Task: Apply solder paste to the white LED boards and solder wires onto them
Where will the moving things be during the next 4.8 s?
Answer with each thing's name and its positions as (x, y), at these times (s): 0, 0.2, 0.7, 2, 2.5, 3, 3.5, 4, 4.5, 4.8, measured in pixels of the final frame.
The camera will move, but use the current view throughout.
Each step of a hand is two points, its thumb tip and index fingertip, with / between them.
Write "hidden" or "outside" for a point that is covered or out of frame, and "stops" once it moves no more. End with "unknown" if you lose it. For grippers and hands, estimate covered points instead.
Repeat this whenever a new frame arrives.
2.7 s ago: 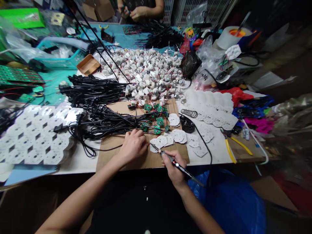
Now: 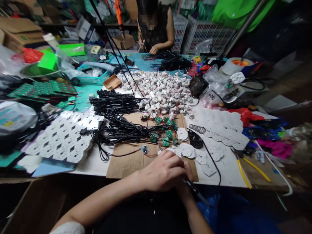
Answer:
soldering iron: (190, 185) (186, 173) (190, 176) (190, 179) (190, 179) (182, 179) (173, 169) (172, 170) (185, 185) (184, 184)
black power cord with small circuit board: (123, 155) (123, 155) (123, 155) (129, 152) (122, 154) stops
left hand: (182, 177)/(185, 172) (154, 132)/(154, 132) (148, 117)/(149, 111) (140, 150)/(141, 150) (154, 152)/(152, 156) (156, 154)/(156, 156) stops
right hand: (171, 165)/(172, 166) (176, 165)/(179, 163) (181, 167)/(183, 165) (178, 168)/(181, 166) (178, 167)/(180, 166) (171, 167)/(170, 158) (162, 156)/(161, 150) (161, 156)/(160, 149) (175, 172)/(172, 165) (175, 173)/(171, 166)

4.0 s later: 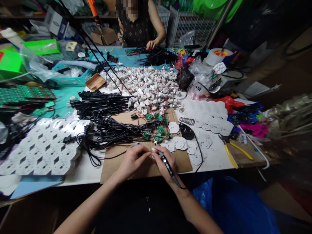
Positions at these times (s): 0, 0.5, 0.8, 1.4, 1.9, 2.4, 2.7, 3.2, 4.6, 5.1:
soldering iron: (167, 165) (180, 177) (179, 176) (177, 174) (178, 174) (177, 175) (178, 174) (182, 173) (191, 171) (198, 172)
white octagonal LED board: (156, 153) (157, 153) (157, 153) (157, 153) (157, 153) (157, 153) (157, 153) (151, 160) (151, 167) (151, 167)
left hand: (149, 153)/(148, 156) (151, 152)/(149, 155) (151, 152)/(148, 155) (152, 152)/(148, 155) (152, 152)/(148, 155) (152, 152)/(149, 155) (151, 152)/(148, 155) (144, 157)/(142, 160) (148, 146)/(144, 148) (146, 140)/(147, 141)
right hand: (155, 153)/(153, 147) (169, 167)/(166, 160) (170, 167)/(165, 162) (168, 167)/(163, 162) (170, 166)/(165, 161) (167, 167)/(162, 162) (169, 166)/(164, 161) (173, 165)/(168, 160) (183, 163)/(178, 158) (190, 163)/(184, 158)

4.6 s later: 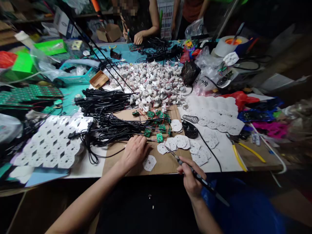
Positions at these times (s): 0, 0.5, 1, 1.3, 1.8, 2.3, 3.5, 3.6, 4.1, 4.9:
soldering iron: (193, 172) (200, 173) (217, 174) (223, 171) (211, 158) (211, 158) (194, 177) stops
white octagonal LED board: (163, 148) (163, 148) (163, 148) (166, 145) (171, 152) (170, 152) (168, 149) stops
small green circuit board with red wires: (160, 138) (159, 137) (154, 163) (155, 159) (153, 164) stops
left hand: (149, 144)/(145, 146) (147, 137)/(147, 139) (163, 154)/(159, 152) (161, 147)/(159, 150) (163, 151)/(162, 150) (164, 151)/(161, 152) (160, 154)/(159, 157) stops
right hand: (184, 163)/(179, 158) (191, 163)/(186, 158) (206, 160)/(200, 154) (213, 156)/(209, 150) (200, 144)/(198, 139) (200, 143)/(198, 139) (184, 168)/(178, 163) stops

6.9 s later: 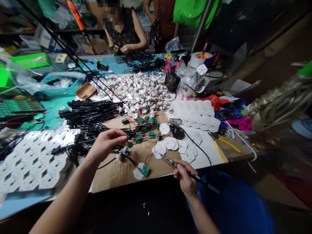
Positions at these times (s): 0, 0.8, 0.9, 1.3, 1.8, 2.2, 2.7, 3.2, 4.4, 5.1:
soldering iron: (188, 172) (187, 173) (187, 175) (184, 175) (182, 176) (182, 177) (185, 176) (182, 175) (188, 173) (189, 172)
white octagonal LED board: (158, 153) (158, 153) (158, 153) (158, 153) (158, 153) (158, 153) (158, 153) (158, 153) (148, 163) (156, 161)
white octagonal LED board: (161, 148) (161, 148) (161, 148) (161, 148) (161, 148) (161, 148) (161, 148) (161, 148) (155, 156) (159, 156)
left hand: (127, 138)/(125, 137) (149, 155)/(148, 160) (150, 155)/(148, 160) (151, 156)/(149, 161) (151, 156)/(149, 161) (151, 155)/(149, 161) (152, 157)/(150, 161) (152, 157)/(150, 161) (138, 167)/(143, 166) (150, 164)/(151, 158)
right hand: (179, 164)/(174, 161) (178, 164)/(173, 162) (177, 166)/(172, 162) (173, 166)/(169, 162) (172, 167)/(167, 162) (173, 169)/(168, 164) (174, 167)/(170, 163) (171, 167)/(167, 162) (178, 164)/(173, 161) (179, 163)/(175, 161)

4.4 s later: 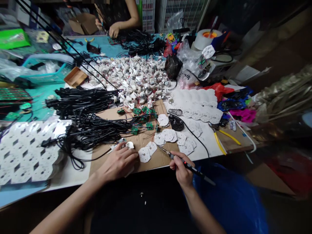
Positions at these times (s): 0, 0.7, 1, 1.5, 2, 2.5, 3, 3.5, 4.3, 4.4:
soldering iron: (185, 165) (186, 164) (187, 165) (187, 165) (186, 165) (165, 168) (155, 157) (154, 151) (195, 162) (194, 162)
white octagonal LED board: (144, 155) (153, 153) (153, 162) stops
black power cord with small circuit board: (99, 157) (99, 157) (99, 157) (99, 157) (99, 157) (89, 161) hidden hidden hidden hidden
left hand: (134, 159)/(139, 158) (147, 156)/(148, 149) (146, 158)/(149, 154) (132, 139)/(133, 134) (145, 157)/(147, 157) (128, 134)/(130, 133) (133, 136)/(131, 133) (131, 130)/(126, 132) (136, 143)/(143, 143) (132, 150)/(143, 148)
right hand: (176, 156)/(171, 153) (177, 155)/(172, 153) (177, 155)/(172, 152) (177, 155)/(172, 152) (176, 155)/(171, 151) (155, 161)/(153, 152) (148, 159)/(146, 151) (146, 156)/(147, 146) (186, 150)/(182, 141) (185, 150)/(182, 141)

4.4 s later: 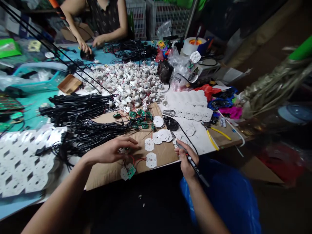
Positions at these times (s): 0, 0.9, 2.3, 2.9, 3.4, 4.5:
soldering iron: (189, 159) (196, 145) (189, 159) (169, 162) stops
left hand: (130, 152)/(140, 150) (135, 136)/(134, 136) (142, 144)/(142, 146) stops
right hand: (181, 149)/(177, 140) (188, 134)/(186, 129) (179, 148)/(176, 143) (160, 154)/(157, 149) (159, 155)/(155, 150) (161, 153)/(157, 149)

